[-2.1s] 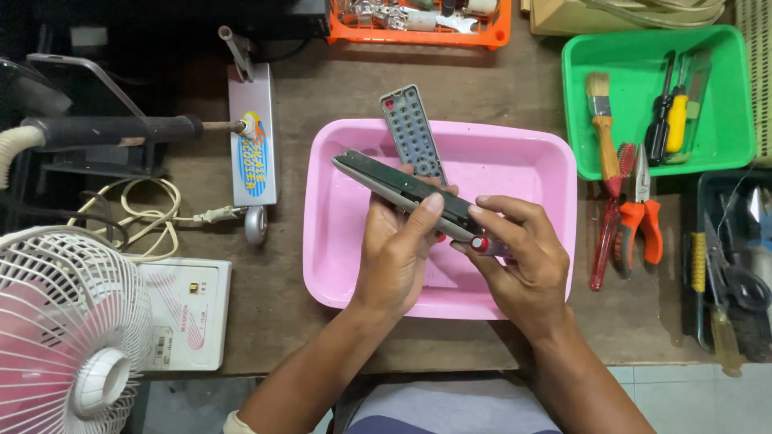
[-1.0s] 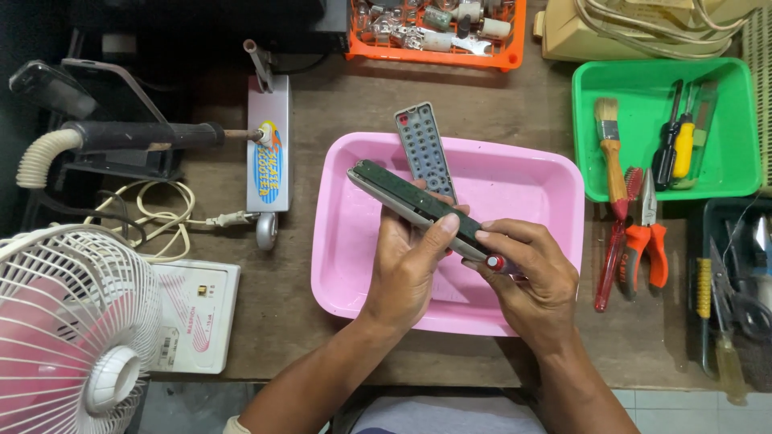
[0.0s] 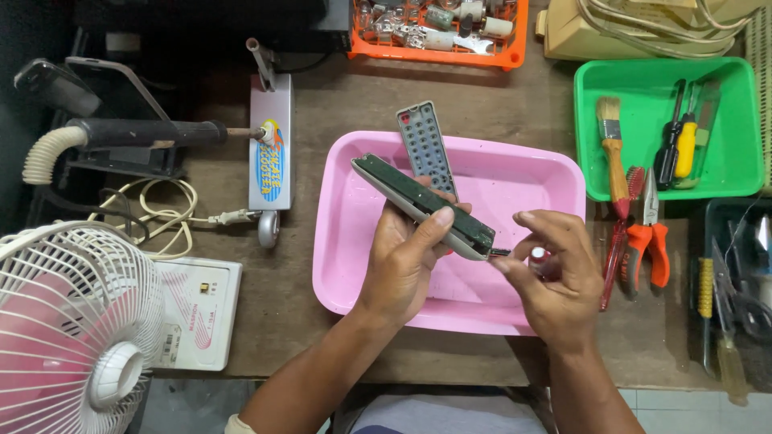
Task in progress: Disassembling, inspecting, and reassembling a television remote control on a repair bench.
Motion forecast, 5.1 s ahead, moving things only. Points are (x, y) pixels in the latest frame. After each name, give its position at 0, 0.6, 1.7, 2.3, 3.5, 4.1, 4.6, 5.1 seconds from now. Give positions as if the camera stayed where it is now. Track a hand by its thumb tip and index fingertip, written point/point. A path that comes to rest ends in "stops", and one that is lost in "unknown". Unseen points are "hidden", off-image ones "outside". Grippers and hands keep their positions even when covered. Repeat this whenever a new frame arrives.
grey remote back casing: (416, 217) (409, 206) (454, 202) (425, 222) (447, 303) (446, 306) (447, 299) (447, 297)
green remote circuit board: (425, 203) (419, 193) (457, 186) (457, 187) (451, 278) (447, 282) (446, 274) (447, 275)
red and clear tester screwdriver: (540, 259) (496, 249) (532, 225) (538, 219) (556, 277) (546, 285) stops
left hand: (448, 214)/(431, 183) (454, 211)/(418, 175) (471, 223)/(457, 174) (371, 201)/(430, 178) (443, 321)/(443, 265) (441, 316)/(443, 265) (439, 303)/(436, 253) (442, 301)/(438, 253)
right hand: (497, 256)/(523, 218) (468, 268)/(478, 221) (500, 238)/(499, 220) (522, 235)/(512, 225) (528, 298)/(523, 272) (517, 306)/(516, 283) (518, 295)/(515, 276) (515, 300)/(514, 282)

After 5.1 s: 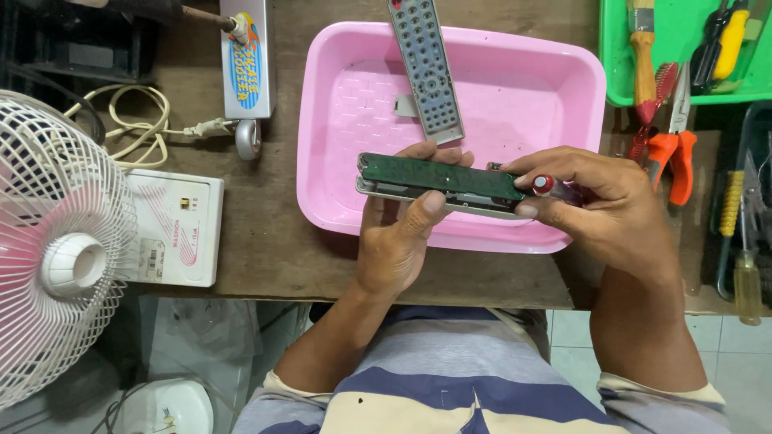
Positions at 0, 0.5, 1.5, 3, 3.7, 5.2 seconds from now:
red and clear tester screwdriver: (554, 188) (559, 178) (560, 177) (635, 257) (618, 254) (611, 282)
left hand: (436, 198)/(434, 148) (435, 191)/(432, 155) (429, 190)/(424, 156) (430, 180)/(431, 141) (424, 183)/(422, 144) (424, 188)/(424, 145)
right hand: (520, 208)/(520, 187) (535, 195)/(516, 173) (528, 200)/(519, 179) (646, 262)/(631, 243) (621, 257)/(611, 240) (611, 288)/(608, 265)

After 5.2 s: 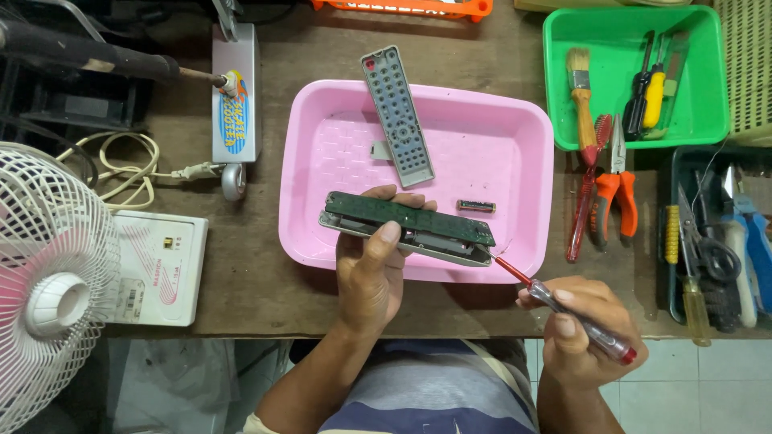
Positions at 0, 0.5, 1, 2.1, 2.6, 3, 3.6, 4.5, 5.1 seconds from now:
red and clear tester screwdriver: (564, 310) (563, 312) (561, 313) (545, 324) (540, 317) (541, 315) (544, 316) (517, 294) (510, 287)
right hand: (564, 315)/(561, 294) (562, 315)/(557, 296) (560, 319)/(555, 298) (537, 325)/(544, 309) (529, 321)/(537, 303) (534, 314)/(539, 300) (537, 317)/(543, 301) (466, 298)/(486, 237) (463, 280)/(467, 243)

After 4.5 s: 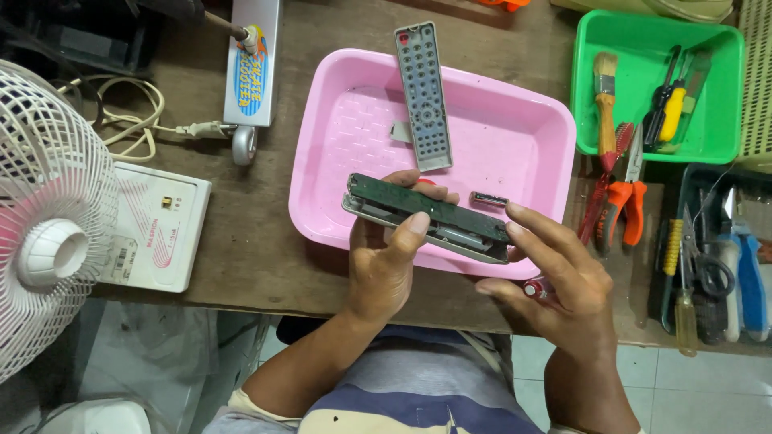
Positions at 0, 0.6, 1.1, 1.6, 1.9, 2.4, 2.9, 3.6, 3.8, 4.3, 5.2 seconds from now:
grey remote back casing: (426, 231) (429, 232) (431, 232) (432, 234) (431, 234) (425, 227) (468, 154) outside outside outside outside
green remote circuit board: (428, 209) (426, 208) (430, 208) (434, 213) (433, 213) (429, 206) (475, 125) outside outside outside outside
red and clear tester screwdriver: (536, 288) (529, 281) (531, 279) (533, 277) (532, 278) (547, 279) (605, 238) outside outside (734, 39) (697, 30)
left hand: (423, 217)/(417, 177) (424, 217)/(419, 178) (428, 216)/(425, 178) (425, 213)/(423, 180) (426, 215)/(423, 181) (416, 202)/(416, 170) (460, 110)/(465, 80) outside outside outside outside
right hand: (480, 288)/(512, 228) (478, 269)/(491, 232) (478, 270)/(492, 230) (481, 268)/(493, 231) (480, 269)/(493, 232) (489, 275)/(520, 219) (537, 218)/(586, 161) (693, 26)/outside (695, 33)/outside (697, 25)/outside (659, 16)/outside

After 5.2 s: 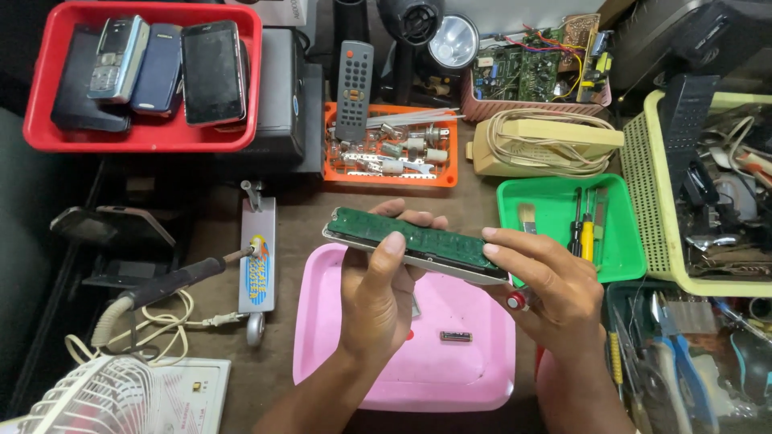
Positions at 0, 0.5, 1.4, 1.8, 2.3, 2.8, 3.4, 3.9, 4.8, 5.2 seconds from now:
grey remote back casing: (416, 259) (409, 268) (426, 280) (420, 287) (414, 280) (416, 278) (430, 238) (397, 231) (387, 244) (401, 247)
green remote circuit board: (417, 239) (411, 247) (425, 255) (419, 262) (415, 257) (417, 258) hidden hidden hidden hidden
red and clear tester screwdriver: (519, 300) (534, 316) (566, 294) (566, 312) (540, 315) (534, 315) hidden hidden (537, 307) (509, 332)
left hand: (397, 238)/(401, 208) (394, 247)/(395, 209) (413, 274)/(406, 214) (407, 284)/(402, 223) (399, 272)/(396, 223) (397, 272)/(399, 221) (415, 265)/(412, 231) (401, 265)/(391, 239) (363, 248)/(428, 258) (376, 251)/(439, 258)
right hand: (497, 290)/(490, 251) (478, 333)/(499, 261) (509, 274)/(499, 259) (510, 290)/(501, 269) (483, 309)/(495, 270) (479, 300)/(493, 268) (515, 261)/(497, 236) (469, 280)/(447, 259) (570, 322)/(529, 295) (478, 344)/(491, 318)

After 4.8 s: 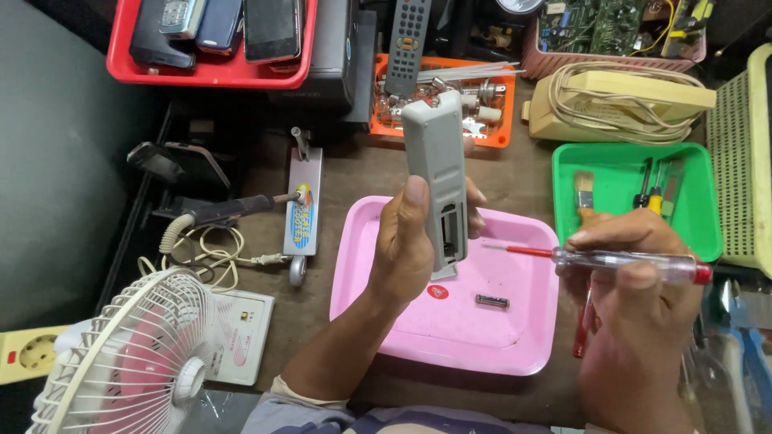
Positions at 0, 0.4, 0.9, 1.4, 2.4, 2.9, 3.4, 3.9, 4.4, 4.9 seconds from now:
grey remote back casing: (437, 183) (451, 187) (466, 192) (466, 193) (470, 195) (471, 196) (475, 198) (469, 199) (448, 190) (446, 191)
red and clear tester screwdriver: (597, 259) (559, 288) (552, 282) (581, 276) (561, 292) (581, 274) (566, 277) (576, 265) stops
left hand: (413, 181)/(477, 204) (426, 185)/(490, 205) (444, 187)/(494, 168) (452, 186)/(497, 176) (454, 187)/(501, 175) (456, 186)/(503, 177) (458, 187)/(505, 183) (451, 183)/(504, 180) (422, 163)/(481, 160) (421, 163)/(476, 158)
right hand: (639, 269)/(587, 251) (522, 297)/(540, 272) (518, 281)/(527, 272) (553, 270)/(555, 269) (523, 282)/(529, 276) (549, 261)/(547, 273) (524, 265)/(533, 279) (541, 261)/(542, 268) (544, 265)/(561, 252) (555, 264)/(566, 246)

